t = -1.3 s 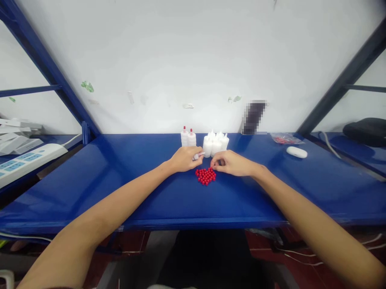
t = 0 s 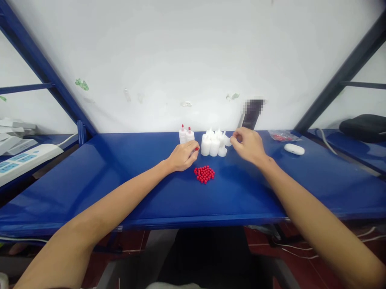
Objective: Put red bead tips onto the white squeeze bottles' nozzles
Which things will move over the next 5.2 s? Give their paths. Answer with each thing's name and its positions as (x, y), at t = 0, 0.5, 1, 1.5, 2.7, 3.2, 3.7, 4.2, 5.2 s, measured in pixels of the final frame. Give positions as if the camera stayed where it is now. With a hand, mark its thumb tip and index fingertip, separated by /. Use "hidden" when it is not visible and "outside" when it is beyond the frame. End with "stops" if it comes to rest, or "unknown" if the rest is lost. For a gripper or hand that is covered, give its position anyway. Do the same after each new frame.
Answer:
white squeeze bottle: (189, 153) (193, 151) (195, 157) (194, 156) (196, 159) (190, 154) (198, 154) (197, 153) (196, 157)
red bead tip: (197, 149) (201, 147) (205, 153) hidden hidden hidden (206, 152) hidden hidden
left hand: (198, 152)/(199, 154) (202, 152)/(206, 145) (202, 158)/(201, 157) (202, 155)/(201, 156) (206, 163)/(205, 155) (197, 150)/(196, 157) (206, 161)/(207, 152) (204, 159)/(207, 154) (204, 158)/(204, 155)
right hand: (234, 138)/(234, 141) (225, 142)/(226, 147) (203, 156)/(207, 158) (209, 156)/(212, 162) (206, 159)/(208, 162) (233, 137)/(234, 141) (220, 143)/(220, 147) (209, 152)/(213, 160) (218, 166)/(214, 166)

